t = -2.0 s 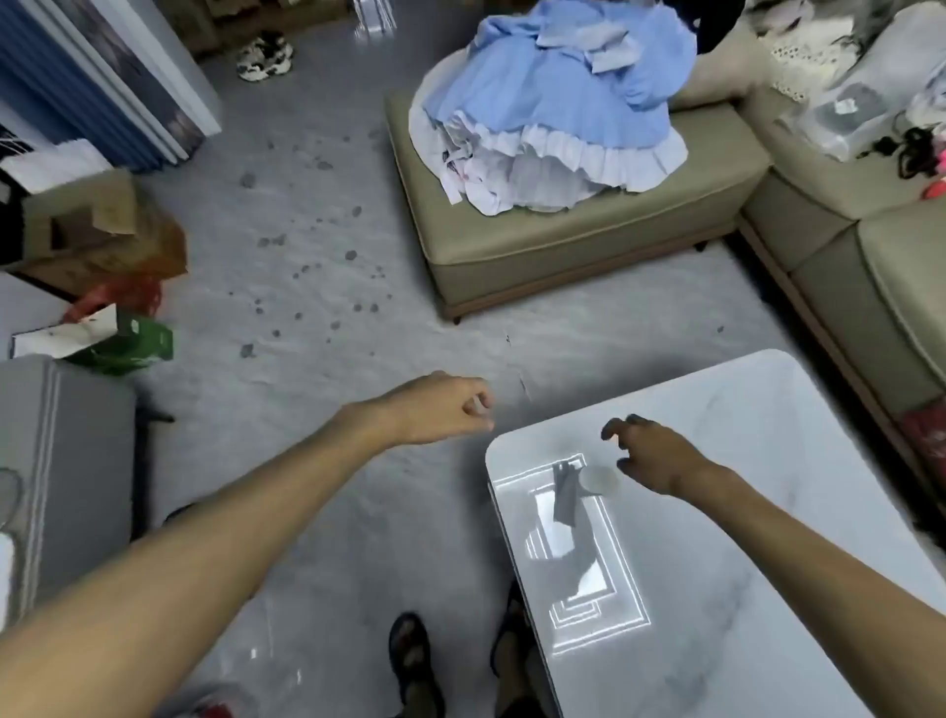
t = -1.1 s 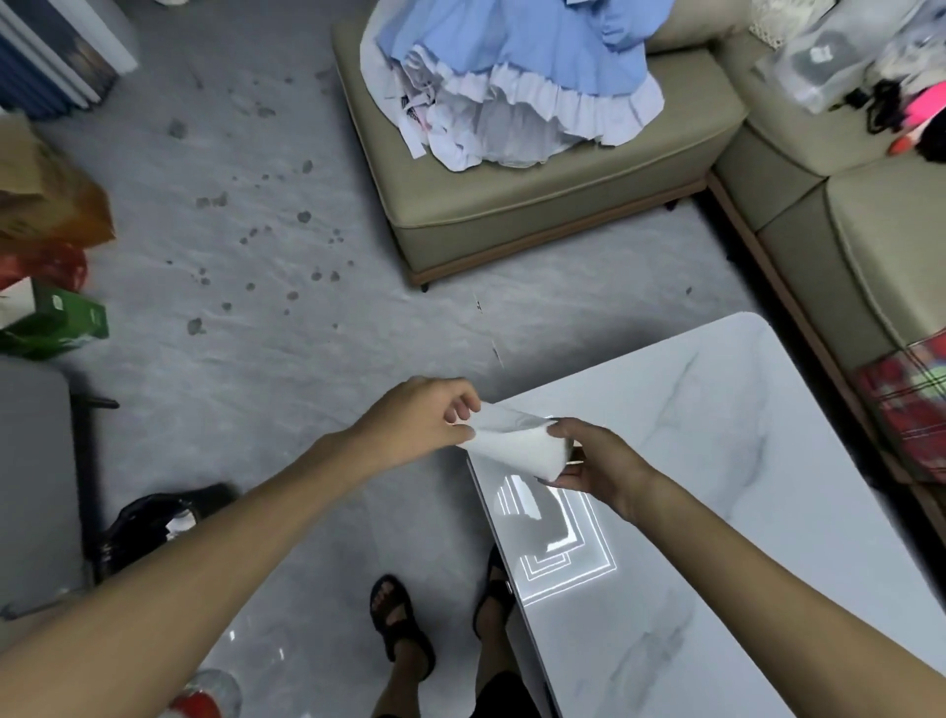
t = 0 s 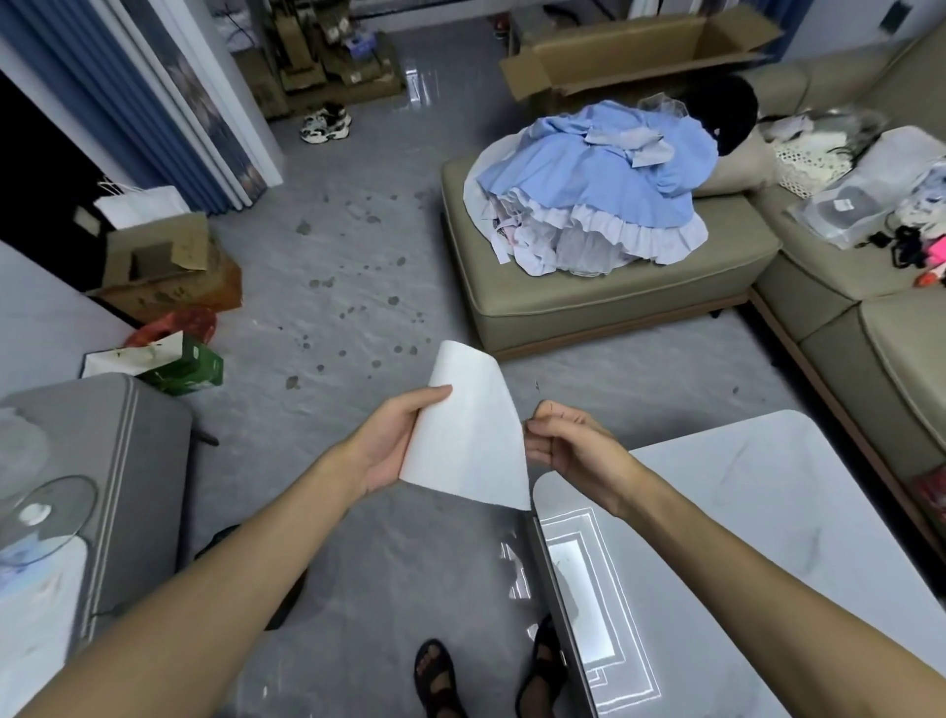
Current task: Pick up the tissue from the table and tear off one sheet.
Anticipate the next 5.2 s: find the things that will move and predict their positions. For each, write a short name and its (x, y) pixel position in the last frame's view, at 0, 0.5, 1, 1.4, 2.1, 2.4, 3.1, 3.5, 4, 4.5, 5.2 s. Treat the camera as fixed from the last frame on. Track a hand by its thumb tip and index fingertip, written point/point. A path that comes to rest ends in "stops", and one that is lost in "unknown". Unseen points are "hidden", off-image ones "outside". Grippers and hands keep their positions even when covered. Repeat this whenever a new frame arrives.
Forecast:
white tissue roll: (446, 412) (450, 435) (420, 437) (404, 408) (366, 382) (332, 374) (306, 330) (314, 348) (302, 329) (311, 345) (327, 330)
left hand: (456, 399)/(479, 408) (456, 393)/(485, 408) (433, 394)/(467, 407) (407, 371)/(441, 378) (374, 345)/(407, 355) (365, 367)/(391, 366) (335, 310)/(368, 329) (330, 322)/(381, 324) (329, 327)/(369, 322) (349, 322)/(386, 331) (366, 359)/(370, 324)
right hand: (524, 427)/(540, 432) (481, 416)/(477, 392) (534, 410)/(528, 415) (569, 401)/(570, 397) (601, 396)/(601, 400) (611, 391)/(612, 397) (434, 349)/(444, 363) (500, 341)/(488, 341) (543, 382)/(500, 345) (414, 374)/(403, 376) (456, 455)/(441, 435)

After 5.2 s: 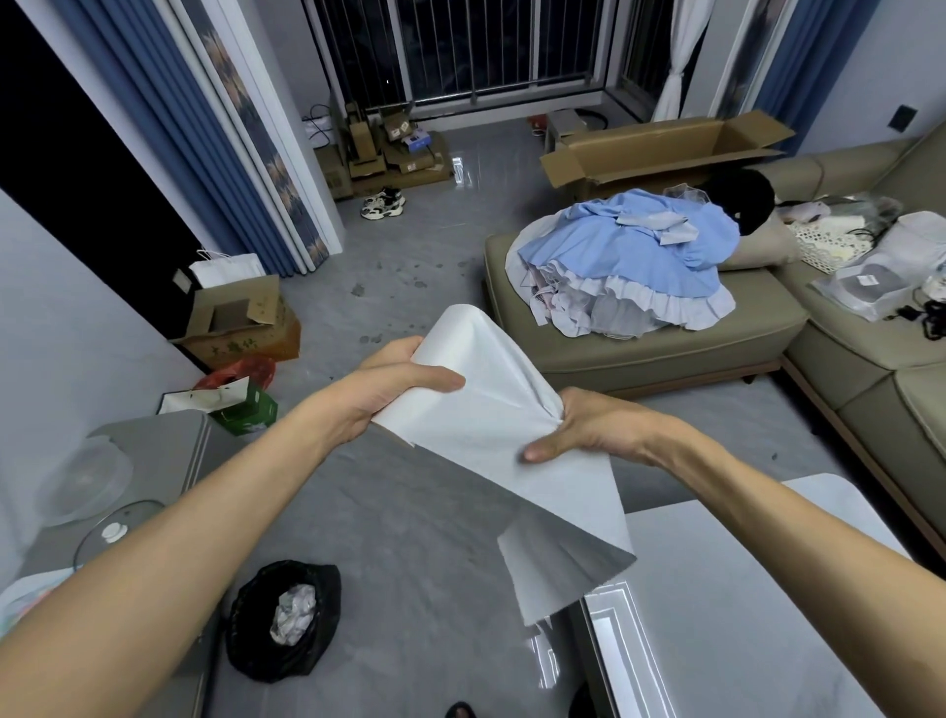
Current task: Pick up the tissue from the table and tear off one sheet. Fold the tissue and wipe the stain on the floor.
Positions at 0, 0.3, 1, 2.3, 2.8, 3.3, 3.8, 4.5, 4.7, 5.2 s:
white tissue roll: (432, 363) (429, 358) (446, 361) (642, 553) (648, 548) (648, 548) (648, 548) hidden hidden hidden
white tissue sheet: hidden hidden (673, 483) (717, 545) (718, 533) (664, 395) (388, 428) (372, 326) (387, 271) (394, 194)
left hand: (460, 384)/(457, 362) (461, 369)/(457, 350) (464, 364)/(447, 356) (642, 569)/(647, 541) (650, 563)/(656, 516) (618, 357)/(633, 360) (239, 223)/(289, 258) (302, 238)/(302, 239) (314, 195)/(317, 200) (356, 163)/(352, 135)
right hand: (526, 460)/(512, 448) (532, 450)/(525, 459) (658, 408)/(652, 420) (706, 530)/(721, 540) (700, 513)/(722, 522) (633, 293)/(626, 312) (371, 297)/(367, 318) (408, 209)/(407, 232) (402, 192)/(401, 205) (412, 141)/(414, 123)

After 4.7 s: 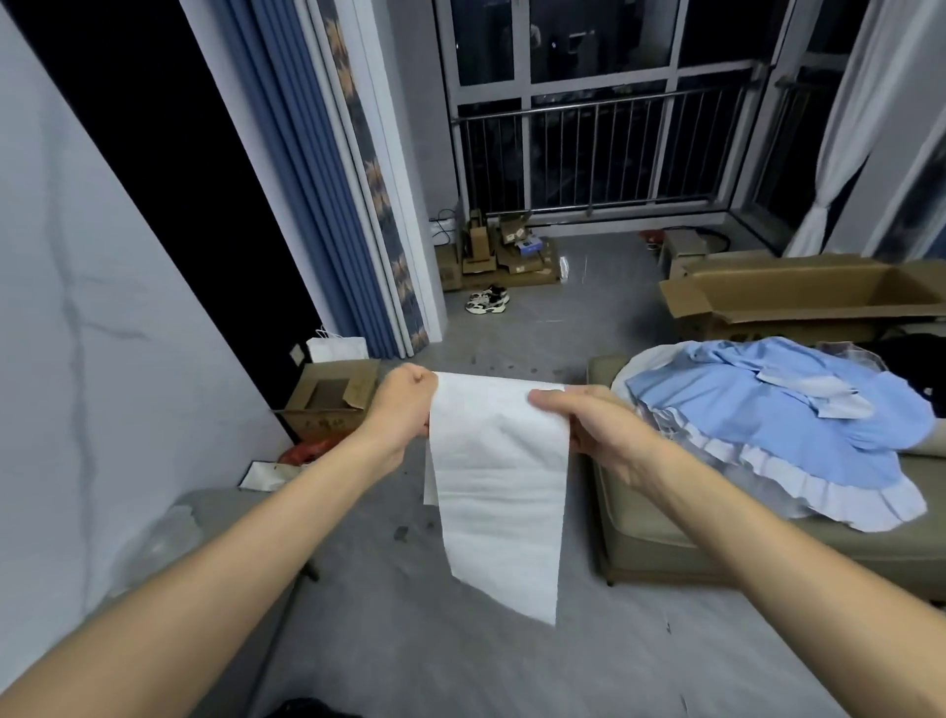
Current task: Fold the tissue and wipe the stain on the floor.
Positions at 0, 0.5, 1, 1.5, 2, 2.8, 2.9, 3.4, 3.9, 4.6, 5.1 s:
white tissue sheet: (500, 486) (521, 379) (487, 338) (461, 267) (477, 231) (474, 251) (472, 249) (469, 236) (458, 234) (459, 237) (507, 247)
left hand: (433, 379)/(436, 392) (484, 340)/(486, 312) (450, 276)/(451, 266) (440, 231)/(442, 227) (456, 189)/(461, 199) (460, 239)/(461, 232) (457, 236)/(459, 230) (456, 225)/(456, 219) (452, 210)/(451, 212) (447, 227)/(449, 223) (488, 244)/(487, 244)
right hand: (534, 394)/(529, 405) (552, 327)/(556, 303) (517, 281)/(519, 273) (497, 236)/(499, 236) (498, 216)/(493, 224) (493, 237)/(494, 233) (492, 238)/(492, 232) (488, 229)/(490, 223) (469, 229)/(471, 230) (471, 225)/(472, 232) (519, 246)/(516, 246)

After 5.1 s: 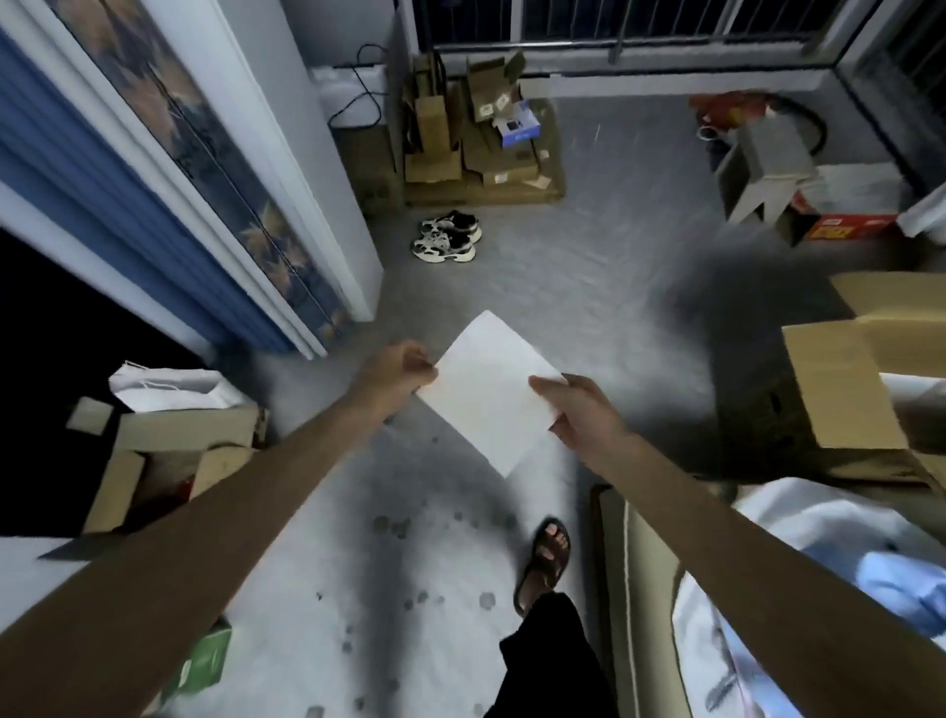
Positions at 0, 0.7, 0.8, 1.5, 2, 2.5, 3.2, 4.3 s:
white tissue sheet: (492, 389) (575, 365) (565, 389) (602, 372) (584, 395) (538, 396) (527, 380) (534, 382)
left hand: (434, 374)/(433, 363) (498, 339)/(495, 339) (499, 355)/(496, 355) (525, 407)/(527, 398) (527, 416)/(534, 407) (514, 414)/(522, 406) (506, 400)/(510, 399) (454, 390)/(455, 390)
right hand: (529, 389)/(520, 390) (590, 365)/(585, 369) (581, 386)/(578, 389) (593, 391)/(596, 386) (571, 395)/(581, 391) (527, 394)/(530, 394) (521, 373)/(526, 371) (526, 371)/(529, 372)

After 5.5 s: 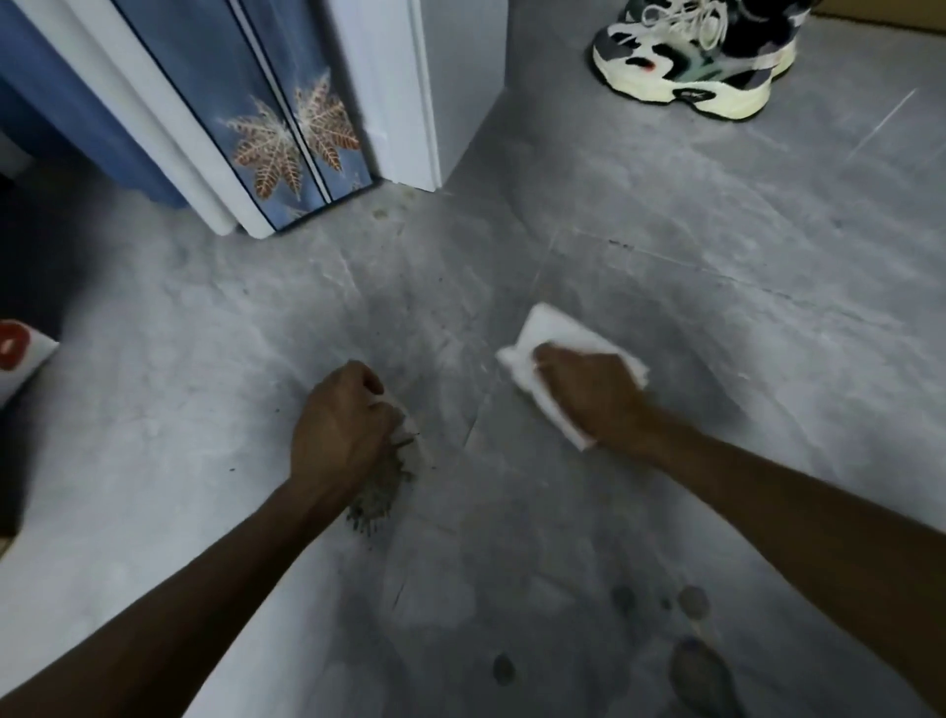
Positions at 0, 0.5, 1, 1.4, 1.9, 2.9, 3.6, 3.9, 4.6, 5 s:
white tissue sheet: (569, 370) (509, 331) (371, 366) (345, 333) (513, 429) (393, 378) (345, 333) (323, 313) (293, 494) (332, 375)
left hand: (379, 399)/(378, 397) (275, 387)/(265, 387) (259, 400)/(271, 419) (242, 395)/(265, 410) (374, 363)/(356, 361) (176, 465)/(169, 467) (184, 495)/(164, 468) (178, 490)/(156, 468) (159, 504)/(154, 489) (164, 516)/(158, 512)
right hand: (560, 346)/(554, 343) (496, 315)/(491, 299) (376, 333)/(367, 321) (323, 345)/(322, 331) (491, 430)/(487, 424) (353, 370)/(355, 360) unknown

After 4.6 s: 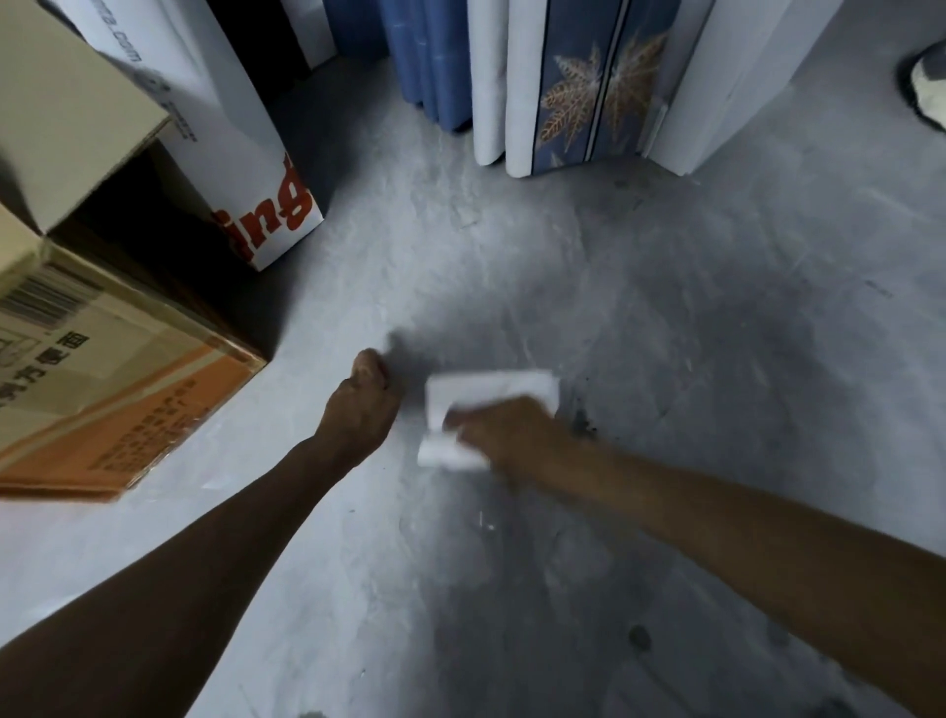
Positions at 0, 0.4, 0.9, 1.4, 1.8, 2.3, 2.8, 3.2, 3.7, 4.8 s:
white tissue sheet: (482, 415) (552, 325) (624, 304) (506, 477) (462, 432) (416, 374) (525, 369) (636, 386) (587, 486) (778, 594)
left hand: (391, 381)/(385, 368) (394, 392)/(389, 387) (406, 402)/(389, 387) (408, 402)/(388, 383) (373, 395)/(371, 389) (334, 414)/(339, 407) (374, 411)/(372, 404) (476, 412)/(477, 392) (524, 410)/(523, 389) (727, 513)/(719, 504)
right hand: (464, 464)/(453, 448) (550, 290)/(537, 276) (632, 295)/(628, 271) (528, 458)/(503, 432) (479, 461)/(460, 431) (421, 384)/(413, 355) (502, 396)/(494, 364) (651, 388)/(635, 357) (591, 493)/(574, 472) (727, 620)/(751, 574)

